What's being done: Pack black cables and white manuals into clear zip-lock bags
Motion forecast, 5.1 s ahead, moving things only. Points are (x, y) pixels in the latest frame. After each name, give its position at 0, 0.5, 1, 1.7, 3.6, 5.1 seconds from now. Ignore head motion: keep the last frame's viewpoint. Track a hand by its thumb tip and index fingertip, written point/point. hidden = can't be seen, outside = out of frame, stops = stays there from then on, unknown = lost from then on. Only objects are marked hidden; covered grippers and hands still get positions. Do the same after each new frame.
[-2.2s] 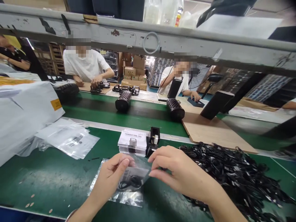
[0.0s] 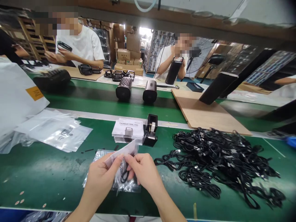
clear zip-lock bag: (111, 173) (111, 173) (111, 173) (114, 171) (114, 172) (118, 170)
white manual: (129, 129) (125, 127) (109, 139) (164, 178) (114, 169) (117, 166)
right hand: (125, 154)/(128, 170) (122, 140)/(124, 125) (115, 148)/(114, 149) (173, 178)/(170, 176) unknown

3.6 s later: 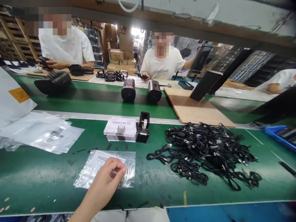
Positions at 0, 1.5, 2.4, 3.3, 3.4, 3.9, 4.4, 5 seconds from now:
clear zip-lock bag: (106, 169) (109, 167) (107, 166) (120, 171) (122, 168) (123, 160) (127, 164) (121, 161)
white manual: (107, 166) (112, 162) (108, 162) (109, 178) (114, 172) (120, 162) (125, 164) (118, 158)
coiled black cable: hidden hidden (118, 167) (111, 181) (112, 180) (120, 167) (128, 167) (121, 166)
left hand: (125, 168)/(125, 174) (126, 160)/(125, 164) (126, 160)/(126, 163) (111, 155)/(114, 161) (111, 151)/(117, 156) (114, 147)/(113, 151) (114, 148)/(117, 151) (116, 151)/(117, 155)

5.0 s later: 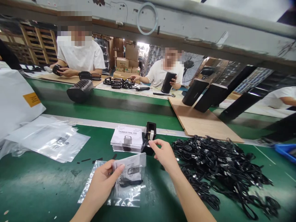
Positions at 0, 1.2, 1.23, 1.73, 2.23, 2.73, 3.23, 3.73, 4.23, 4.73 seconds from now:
clear zip-lock bag: (129, 175) (114, 177) (109, 187) hidden hidden hidden hidden hidden hidden hidden
white manual: (128, 173) (114, 176) (110, 184) hidden hidden hidden hidden hidden hidden hidden
coiled black cable: (130, 182) (112, 189) (110, 196) hidden hidden hidden hidden hidden hidden hidden
clear zip-lock bag: (109, 186) (109, 186) (109, 186) (109, 186) (109, 186) (115, 184) (115, 179) (115, 181) (113, 182) (115, 180)
white manual: (127, 136) (127, 136) (127, 136) (124, 136) (117, 178) (165, 180) (160, 184) (161, 193) (161, 192) (149, 196)
left hand: (125, 165)/(125, 168) (103, 177)/(106, 172) (103, 177)/(106, 172) unknown
right hand: (150, 140)/(150, 146) (126, 184)/(135, 191) (127, 182)/(134, 188) (116, 144)/(121, 135) (116, 191)/(111, 182) (176, 180)/(169, 177) (171, 187)/(165, 182) (171, 195)/(165, 191) (170, 196)/(165, 192) (160, 197)/(154, 202)

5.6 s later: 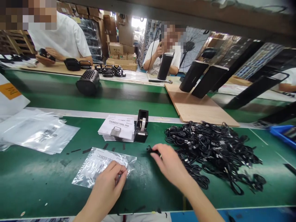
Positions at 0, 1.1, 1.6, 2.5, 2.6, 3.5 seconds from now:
clear zip-lock bag: (105, 169) (91, 164) (110, 170) (120, 168) (121, 167) (119, 159)
white manual: (105, 168) (83, 176) (108, 174) (117, 168) (118, 167) (117, 158)
coiled black cable: (154, 151) (79, 184) (102, 182) (116, 171) (118, 170) (114, 169)
left hand: (127, 171)/(126, 177) (64, 154)/(87, 126) (103, 152)/(113, 153) (112, 154)/(118, 152) (113, 155)/(119, 155) (113, 161)/(117, 156)
right hand: (154, 155)/(152, 154) (71, 168)/(86, 164) (122, 163)/(125, 139) (142, 146)/(133, 147) (147, 135)/(143, 135) (119, 154)/(121, 168)

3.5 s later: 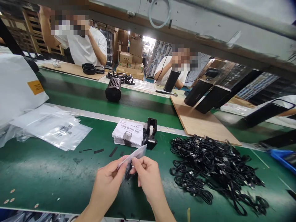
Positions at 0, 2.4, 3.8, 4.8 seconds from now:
stack of clear zip-lock bags: (59, 129) hidden (103, 200) (126, 180)
black tape dispenser: (150, 134) (150, 134) (150, 134) (156, 135)
right hand: (134, 157)/(134, 170) (80, 167)/(73, 168) (128, 167)/(116, 173) (156, 147)/(157, 142)

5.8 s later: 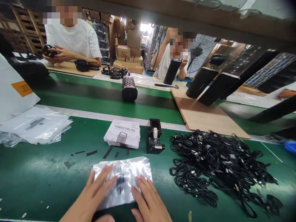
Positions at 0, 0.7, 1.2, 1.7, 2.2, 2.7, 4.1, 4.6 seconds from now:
stack of clear zip-lock bags: (121, 182) (120, 179) (121, 178) (121, 178) (121, 177) (119, 174) (113, 170) (112, 170)
pile of black cables: (218, 165) (218, 165) (218, 163) (213, 161) (216, 167) (223, 172) stops
left hand: (110, 204)/(114, 172) (109, 196)/(118, 177) unknown
right hand: (134, 209)/(129, 191) (159, 151)/(160, 147) (176, 168)/(180, 155) (201, 136)/(205, 138) (186, 151)/(192, 145) (144, 187)/(140, 174) (159, 151)/(161, 148) (127, 178)/(125, 178)

